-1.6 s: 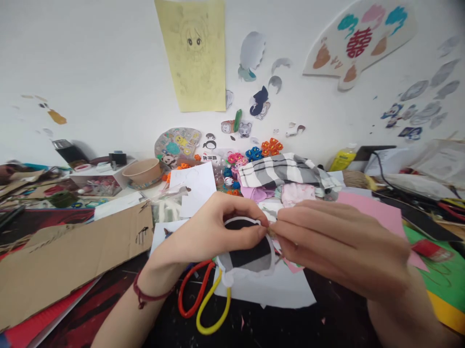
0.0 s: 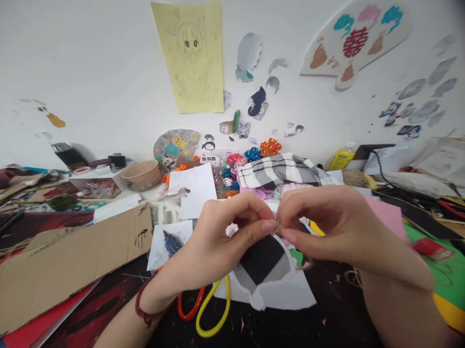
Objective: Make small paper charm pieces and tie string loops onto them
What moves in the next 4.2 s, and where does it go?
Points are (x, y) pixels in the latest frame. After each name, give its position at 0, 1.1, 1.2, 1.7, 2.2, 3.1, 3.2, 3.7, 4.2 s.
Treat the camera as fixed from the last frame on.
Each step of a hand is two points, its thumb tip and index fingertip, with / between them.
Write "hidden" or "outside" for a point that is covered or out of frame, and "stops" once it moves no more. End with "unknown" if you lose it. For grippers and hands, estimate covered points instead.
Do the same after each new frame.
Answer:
round paper cartoon charm with black and grey back: (262, 263) (261, 256) (262, 253) (262, 251) (262, 249) (268, 256) (270, 249) (256, 231) (261, 224)
short jute twine loop: (279, 227) (291, 240) (291, 239) (292, 241) (306, 254) (299, 244) (298, 240) (264, 210) hidden
left hand: (275, 225)/(273, 229) (272, 219)/(267, 222) (271, 217)/(265, 220) (268, 216)/(265, 218) (253, 220)/(271, 209) (254, 236)/(262, 227) (249, 231)/(259, 225) (247, 214)/(254, 207) (252, 209)/(256, 210)
right hand: (281, 233)/(289, 238) (279, 215)/(277, 218) (281, 216)/(280, 217) (269, 222)/(267, 225) (272, 228)/(275, 232) (268, 224)/(266, 227) (281, 208)/(269, 208) (273, 210)/(264, 203) (269, 206)/(259, 205)

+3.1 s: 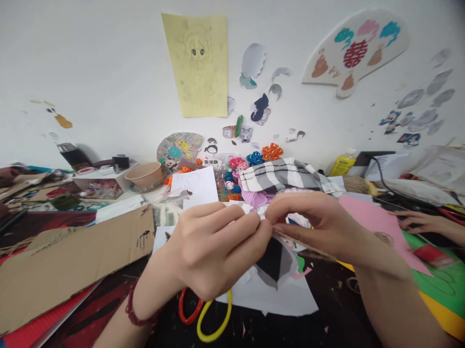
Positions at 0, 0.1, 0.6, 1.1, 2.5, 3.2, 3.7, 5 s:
round paper cartoon charm with black and grey back: (275, 259) (278, 252) (262, 234) (267, 228) (262, 216) (259, 212) (262, 209) (262, 208)
short jute twine loop: (305, 247) (305, 243) (270, 213) hidden hidden hidden hidden hidden
left hand: (261, 238)/(269, 230) (256, 234)/(266, 228) (253, 217)/(260, 210) (258, 212)/(262, 214) (252, 204)/(255, 206) (252, 199)/(254, 202) (258, 204)/(259, 206) (252, 204)/(264, 200)
right hand: (274, 228)/(272, 231) (287, 212)/(275, 212) (279, 214)/(270, 207) (274, 210)/(265, 209) (270, 205)/(261, 207) (269, 205)/(269, 213) (272, 207)/(270, 203) (271, 208)/(270, 203)

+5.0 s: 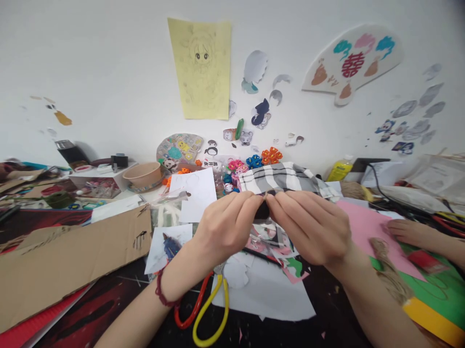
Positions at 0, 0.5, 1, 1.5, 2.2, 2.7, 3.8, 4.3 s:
round paper cartoon charm with black and grey back: (262, 210) (269, 212) (267, 208) (267, 210) (257, 221) (263, 214) (258, 214) (255, 209)
short jute twine loop: hidden (277, 195) (280, 192) (281, 191) (286, 192) (285, 187) (275, 185) (274, 183)
left hand: (252, 205)/(264, 202) (261, 216)/(269, 210) (273, 214)/(272, 202) (272, 216)/(275, 213) (267, 205)/(263, 210) (272, 214)/(274, 210) (260, 202)/(262, 198) (259, 203)/(252, 195)
right hand: (272, 210)/(271, 205) (275, 220)/(275, 212) (284, 214)/(279, 217) (281, 214)/(279, 214) (274, 219)/(276, 226) (278, 222)/(277, 225) (275, 212)/(270, 202) (274, 208)/(273, 203)

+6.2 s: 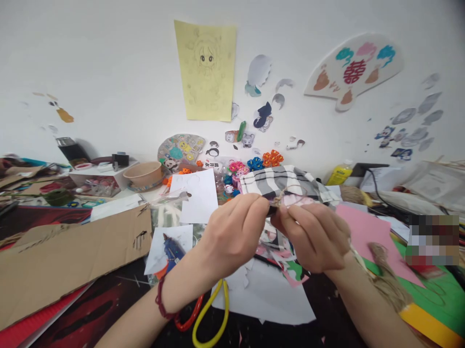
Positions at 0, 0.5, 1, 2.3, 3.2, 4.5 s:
round paper cartoon charm with black and grey back: (270, 204) (269, 222) (268, 220) (288, 249) (289, 250) (277, 223)
short jute twine loop: (287, 196) (286, 212) (279, 204) (295, 197) (305, 205) (281, 198)
left hand: (258, 212)/(268, 214) (264, 205)/(263, 208) (270, 200)/(282, 206) (293, 233)/(293, 237) (295, 237)/(294, 244) (272, 223)/(270, 197)
right hand: (277, 209)/(280, 219) (291, 197)/(279, 178) (288, 199)/(282, 192) (297, 198)/(300, 170) (305, 186)/(324, 203) (287, 184)/(283, 188)

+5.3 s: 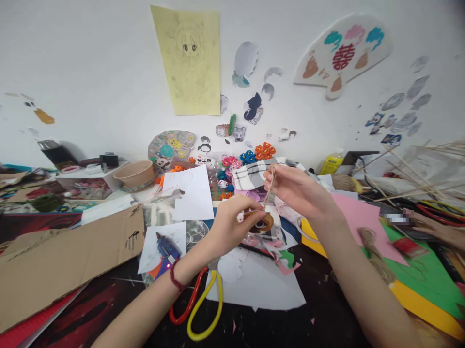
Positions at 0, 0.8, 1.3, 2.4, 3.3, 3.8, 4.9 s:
round paper cartoon charm with black and grey back: (262, 221) (253, 207) (241, 192) (246, 176) (250, 176) (252, 180) (240, 173)
short jute twine loop: (270, 188) (272, 186) (246, 238) (243, 222) (240, 220) (240, 222) (250, 218)
left hand: (265, 212)/(263, 215) (259, 207)/(261, 204) (241, 199)/(253, 204) (240, 198)/(244, 199) (240, 195)/(245, 196) (243, 200)/(248, 201) (242, 196)/(245, 197)
right hand: (274, 167)/(275, 175) (294, 167)/(293, 174) (248, 208)/(246, 185) (249, 203)/(255, 187) (259, 192)/(254, 189) (257, 193)/(257, 197) (252, 197)/(249, 197)

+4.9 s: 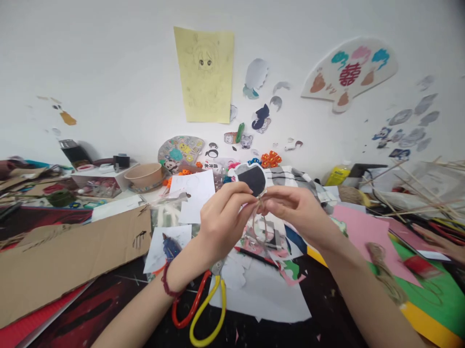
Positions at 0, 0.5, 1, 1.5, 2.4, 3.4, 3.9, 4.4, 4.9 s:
round paper cartoon charm with black and grey back: (251, 180) (252, 183) (249, 193) (252, 224) (256, 228) (251, 230) (248, 236) (247, 237) (249, 233)
short jute twine loop: (259, 222) (272, 216) (261, 230) (272, 245) (277, 244) (270, 243) (266, 242) stops
scissors with red and yellow handles: (209, 282) (209, 282) (212, 282) (193, 274) (223, 274) (218, 274) (217, 274) (218, 274) (210, 273)
left hand: (251, 202)/(255, 203) (233, 211)/(225, 219) (207, 288)/(204, 283) (191, 285)/(188, 268) (229, 292)/(214, 261) (224, 288)/(208, 260) (218, 282)/(205, 259) (221, 284)/(212, 259) (217, 283)/(203, 260)
right hand: (262, 202)/(258, 203) (271, 194)/(269, 192) (264, 208)/(260, 205) (267, 227)/(265, 221) (269, 235)/(271, 232) (267, 237)/(266, 234) (265, 241)/(264, 238) (264, 241)/(262, 239) (262, 237)/(261, 236)

